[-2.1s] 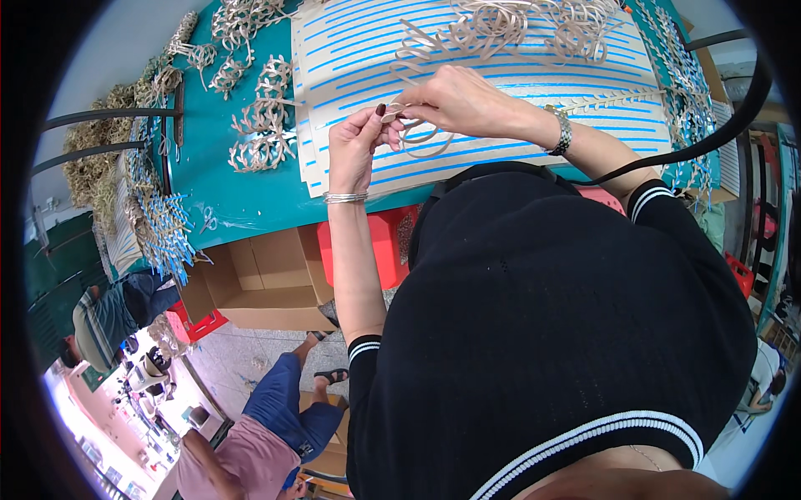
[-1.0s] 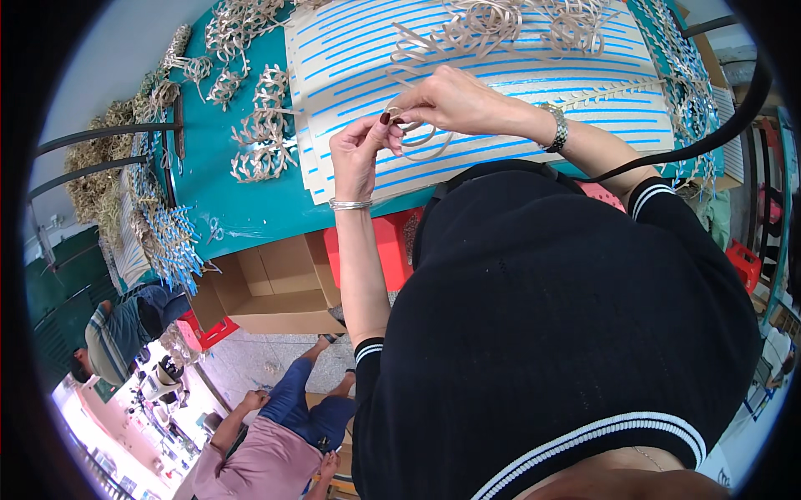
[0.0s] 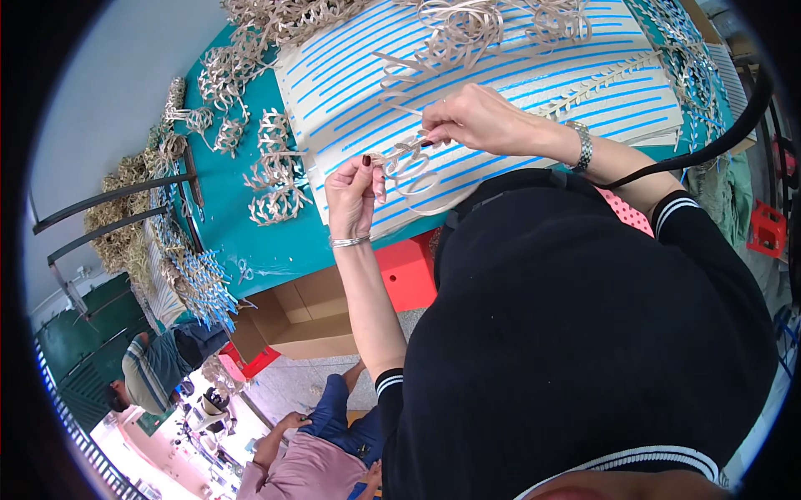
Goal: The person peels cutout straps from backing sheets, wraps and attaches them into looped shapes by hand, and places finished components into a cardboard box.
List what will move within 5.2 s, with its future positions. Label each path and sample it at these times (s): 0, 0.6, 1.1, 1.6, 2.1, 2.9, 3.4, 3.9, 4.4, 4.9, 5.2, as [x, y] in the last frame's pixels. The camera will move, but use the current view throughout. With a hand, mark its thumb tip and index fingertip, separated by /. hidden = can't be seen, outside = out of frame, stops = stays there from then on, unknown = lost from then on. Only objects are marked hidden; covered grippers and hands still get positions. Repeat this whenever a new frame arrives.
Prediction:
beige leaf-cutout strap: [408, 162] [413, 172] [413, 166] [405, 172] [408, 169] [419, 162] [416, 157] [425, 159] [426, 165] [406, 135] [415, 164]
left hand: [362, 158]/[375, 164] [362, 162]/[375, 167] [361, 155]/[376, 153] [394, 185]/[393, 177] [377, 183]/[386, 174] [380, 188]/[388, 180] [381, 185]/[387, 176] [391, 191]/[395, 183] [399, 197]/[403, 190] [342, 174]/[329, 143] [419, 165]/[407, 148]
right hand: [432, 137]/[435, 129] [429, 150]/[418, 148] [425, 151]/[417, 147] [417, 166]/[398, 155] [458, 158]/[455, 154] [467, 145]/[457, 127] [464, 133]/[455, 122] [457, 121]/[456, 116] [444, 130]/[427, 131] [412, 129]/[410, 125] [412, 153]/[400, 152]

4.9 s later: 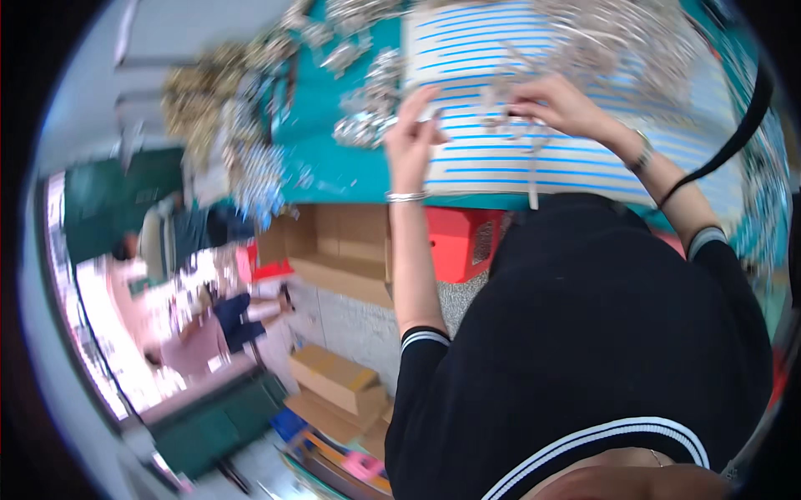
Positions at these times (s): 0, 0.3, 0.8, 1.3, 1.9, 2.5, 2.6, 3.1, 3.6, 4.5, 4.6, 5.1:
beige leaf-cutout strap: [507, 115] [505, 141] [490, 159] [489, 144] [447, 170] [470, 161] [476, 157] [486, 160] [498, 152] [496, 130] [497, 119] [518, 167]
left hand: [442, 123]/[442, 95] [508, 143]/[504, 125] [497, 172]/[493, 170] [463, 169]/[463, 165] [424, 182]/[427, 176] [430, 177]/[437, 171] [434, 179]/[441, 174] [447, 176]/[449, 170] [463, 168]/[464, 167] [467, 134]/[476, 106] [473, 130]/[466, 106] [503, 154]/[510, 139]
right hand: [514, 112]/[513, 109] [507, 130]/[498, 125] [509, 163]/[477, 123] [547, 136]/[529, 111] [528, 175]/[529, 165] [543, 143]/[536, 147] [547, 136]/[539, 141] [553, 125]/[540, 116] [546, 131]/[534, 132] [550, 126]/[524, 129] [550, 116]/[528, 118] [528, 158]/[519, 160]

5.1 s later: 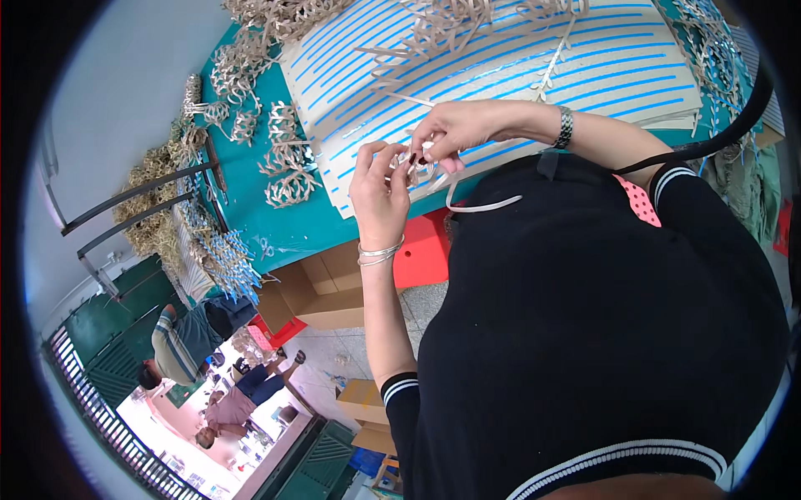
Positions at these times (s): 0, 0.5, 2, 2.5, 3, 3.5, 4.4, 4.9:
beige leaf-cutout strap: [423, 171] [432, 184] [385, 167] [384, 165] [385, 151] [383, 144] [431, 131] [418, 156]
left hand: [402, 166]/[401, 148] [424, 181]/[414, 173] [378, 201]/[375, 191] [376, 198]/[371, 192] [378, 187]/[373, 188] [382, 177]/[365, 138] [426, 164]/[420, 138] [419, 187]/[415, 181]
right hand: [428, 157]/[423, 162] [438, 171]/[432, 179] [437, 130]/[447, 116] [423, 127]/[431, 118] [416, 133]/[430, 136] [406, 133]/[415, 133] [438, 146]/[441, 142] [465, 139]/[468, 131]

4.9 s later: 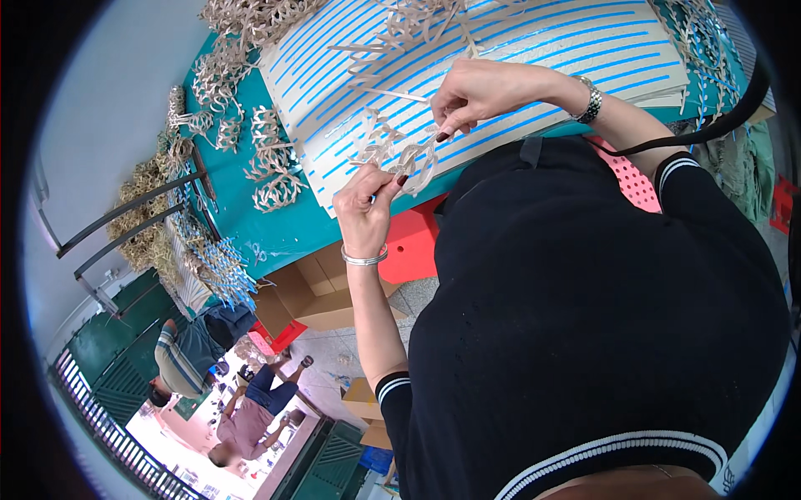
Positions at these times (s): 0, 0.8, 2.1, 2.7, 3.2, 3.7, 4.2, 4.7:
beige leaf-cutout strap: [394, 150] [393, 157] [375, 147] [347, 198] [324, 206] [335, 187] [347, 177] [362, 177]
left hand: [398, 181]/[394, 176] [391, 191]/[391, 188] [395, 189]/[393, 164] [358, 234]/[355, 228] [347, 230]/[346, 221] [362, 219]/[360, 209] [370, 217]/[365, 208] [380, 220]/[376, 210]
right hand: [440, 129]/[444, 120] [429, 128]/[437, 122] [410, 161]/[404, 157] [389, 187]/[370, 161] [388, 201]/[381, 190] [392, 178]/[392, 168] [394, 162]/[398, 162] [399, 176]/[393, 164]

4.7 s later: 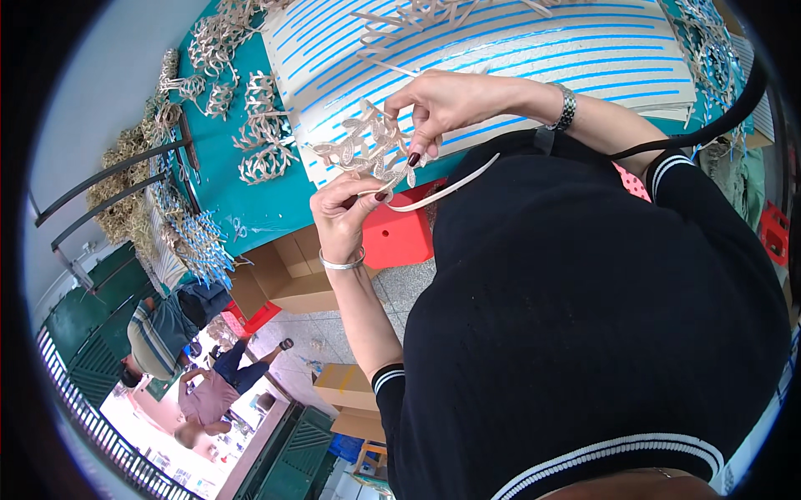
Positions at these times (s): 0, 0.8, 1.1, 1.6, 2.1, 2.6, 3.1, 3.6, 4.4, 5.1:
beige leaf-cutout strap: [369, 147] [369, 126] [353, 139] [334, 131] [349, 117] [358, 120] [362, 118] [384, 87] [376, 121] [361, 115]
left hand: [384, 196]/[381, 185] [396, 156]/[395, 127] [375, 161]/[377, 149] [352, 170]/[355, 163] [368, 156]/[371, 150] [370, 165]/[373, 158] [373, 169]/[373, 156] [358, 143]/[353, 113] [399, 163]/[402, 159] [384, 163]/[386, 151]
right hand: [410, 151]/[403, 138] [407, 138]/[408, 136] [408, 115]/[398, 91] [409, 140]/[410, 137] [420, 117]/[421, 108] [421, 101]/[431, 95] [427, 129]/[425, 133] [421, 110]/[425, 107] [441, 64]/[439, 46] [447, 106]/[450, 101]

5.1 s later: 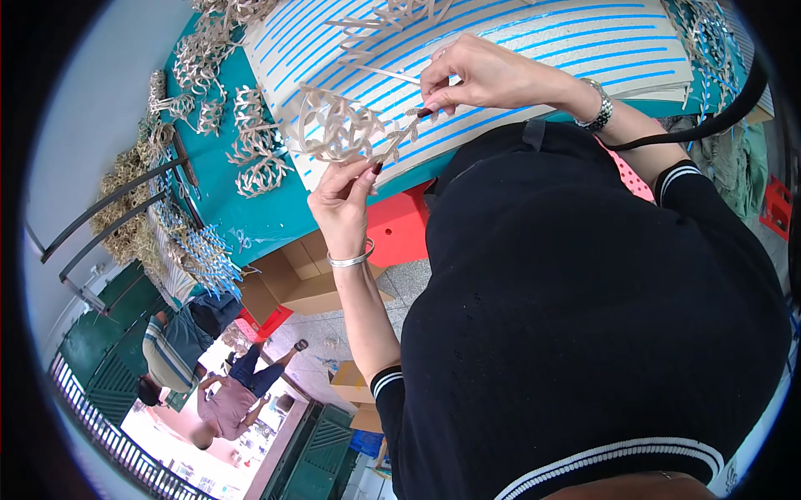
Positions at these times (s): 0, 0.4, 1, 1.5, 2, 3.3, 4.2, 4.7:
beige leaf-cutout strap: [344, 127] [353, 126] [365, 124] [366, 117] [377, 132] [288, 178] [284, 162] [293, 158]
left hand: [373, 171]/[373, 160] [382, 169]/[378, 159] [375, 175]/[376, 163] [366, 172]/[365, 153] [369, 174]/[371, 152] [345, 191]/[344, 185] [346, 182]/[345, 174] [364, 183]/[362, 178]
right hand: [430, 110]/[433, 104] [434, 107]/[444, 104] [428, 115]/[419, 113] [421, 122]/[415, 129] [416, 158]/[416, 160] [396, 123]/[401, 113] [399, 99]/[400, 91] [401, 79]/[405, 83]

